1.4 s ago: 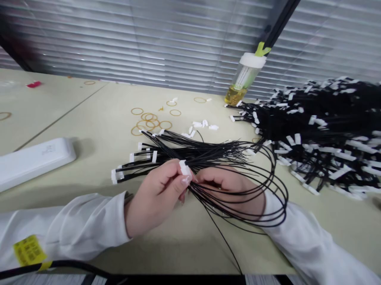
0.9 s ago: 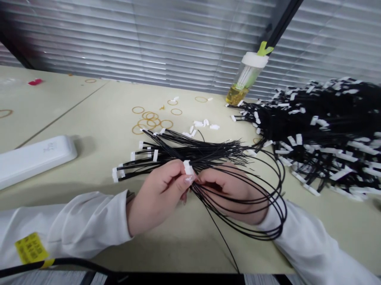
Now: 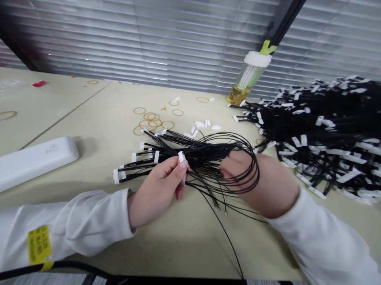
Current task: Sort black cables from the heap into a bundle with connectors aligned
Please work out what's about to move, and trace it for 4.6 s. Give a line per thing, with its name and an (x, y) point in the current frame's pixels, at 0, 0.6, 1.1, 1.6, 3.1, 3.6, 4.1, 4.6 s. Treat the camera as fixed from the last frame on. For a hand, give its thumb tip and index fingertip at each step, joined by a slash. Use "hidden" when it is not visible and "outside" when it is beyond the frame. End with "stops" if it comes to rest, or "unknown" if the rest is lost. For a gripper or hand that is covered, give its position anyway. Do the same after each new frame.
black wire harness with white connectors: (223, 170) (215, 191) (213, 193) (212, 196) (210, 197) (211, 202) (210, 203) (224, 197)
left hand: (187, 163)/(188, 175) (190, 163)/(190, 177) (193, 175)/(188, 191) (193, 177)/(190, 192) (189, 169)/(190, 184) (191, 171)/(190, 188) (191, 174)/(187, 191) (190, 166)/(190, 181)
right hand: (229, 165)/(234, 174) (241, 173)/(234, 154) (227, 154)/(222, 159) (217, 160)/(213, 167) (213, 173)/(208, 178) (211, 178)/(203, 182) (209, 178)/(201, 184) (233, 164)/(228, 154)

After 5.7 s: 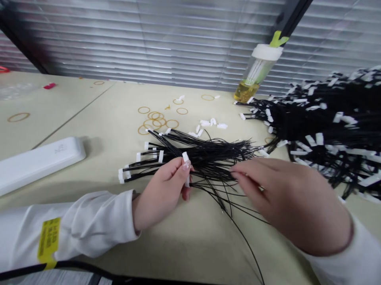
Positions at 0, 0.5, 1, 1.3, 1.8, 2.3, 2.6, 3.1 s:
black wire harness with white connectors: (220, 190) (233, 189) (237, 198) (221, 203) (220, 206) (220, 206) (220, 206) (216, 209)
left hand: (190, 163)/(192, 176) (190, 161)/(194, 175) (198, 166)/(197, 180) (197, 172)/(197, 187) (198, 173)/(197, 189) (198, 173)/(198, 189) (197, 175)/(197, 191) (198, 177)/(195, 195)

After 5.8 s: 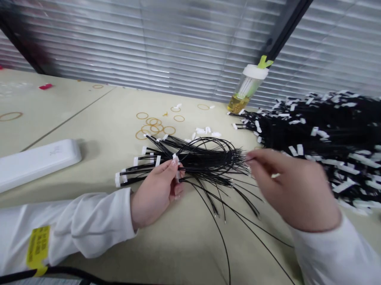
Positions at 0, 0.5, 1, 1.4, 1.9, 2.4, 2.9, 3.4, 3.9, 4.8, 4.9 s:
black wire harness with white connectors: (211, 174) (211, 188) (210, 199) (208, 202) (205, 206) (207, 187) (211, 183) (210, 178) (211, 179) stops
left hand: (179, 162)/(180, 171) (186, 165)/(188, 177) (189, 171)/(190, 186) (192, 175)/(191, 191) (196, 178)/(189, 197) (183, 165)/(187, 178) (185, 164)/(187, 176) (180, 164)/(183, 175) stops
right hand: (247, 168)/(242, 162) (239, 176)/(233, 164) (214, 177)/(214, 185) (211, 180)/(204, 184) (210, 184)/(207, 191) (218, 203)/(222, 206) (232, 225)/(227, 241) (214, 226)/(215, 210) (203, 226)/(203, 208) unknown

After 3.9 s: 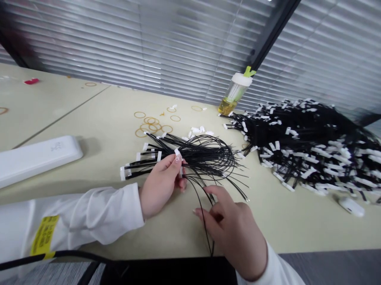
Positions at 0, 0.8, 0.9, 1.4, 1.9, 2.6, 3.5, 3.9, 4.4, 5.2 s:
black wire harness with white connectors: (210, 168) (210, 169) (210, 170) (208, 180) (209, 183) (207, 184) (204, 187) (207, 186) (217, 177) (209, 176)
left hand: (183, 157)/(186, 166) (183, 157)/(186, 168) (184, 157)/(186, 168) (188, 161)/(188, 174) (190, 165)/(190, 177) (190, 165)/(188, 180) (190, 165)/(187, 181) (193, 165)/(191, 179) (186, 157)/(187, 167) (188, 159)/(188, 172)

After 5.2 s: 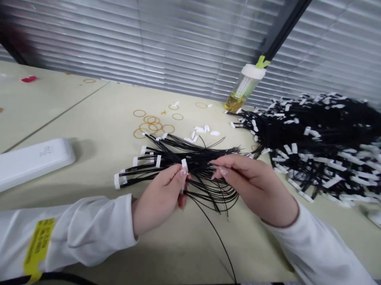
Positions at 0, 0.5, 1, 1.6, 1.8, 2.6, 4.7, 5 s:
black wire harness with white connectors: (213, 190) (210, 192) (208, 195) (207, 195) (206, 186) (216, 194) outside hidden
left hand: (189, 168)/(189, 183) (189, 170)/(190, 184) (191, 172)/(188, 190) (193, 173)/(188, 189) (186, 165)/(187, 176) (186, 167)/(187, 181) (189, 238)/(207, 224) (173, 193)/(183, 191)
right hand: (220, 170)/(210, 165) (216, 174)/(218, 183) (209, 179)/(203, 183) (212, 181)/(202, 175) (227, 212)/(205, 217) (223, 160)/(217, 154) outside (286, 125)/(309, 92)

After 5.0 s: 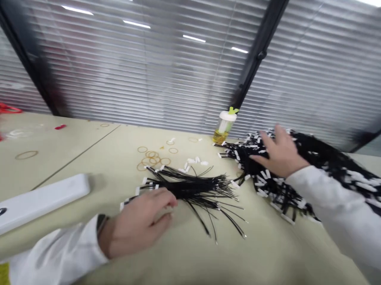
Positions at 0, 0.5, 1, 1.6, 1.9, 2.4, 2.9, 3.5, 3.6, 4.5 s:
black wire harness with white connector: (176, 190) (176, 190) (179, 196) (196, 199) (249, 223) (237, 217) (220, 251) (209, 228) (208, 224) (215, 225)
left hand: (167, 213)/(175, 211) (153, 172)/(152, 165) (156, 168)/(151, 167) (165, 103)/(159, 103) (194, 122)/(190, 124) (186, 232)/(192, 197) (190, 250)/(190, 234) (182, 204)/(182, 206) (181, 201)/(182, 203) (187, 217)/(181, 219)
right hand: (252, 156)/(261, 134) (172, 189)/(180, 185) (173, 194)/(180, 186) (179, 186)/(182, 179) (192, 174)/(195, 152) (255, 209)/(242, 201) (195, 202)/(205, 205) (184, 166)/(184, 162) (182, 167)/(182, 162) (187, 203)/(183, 202)

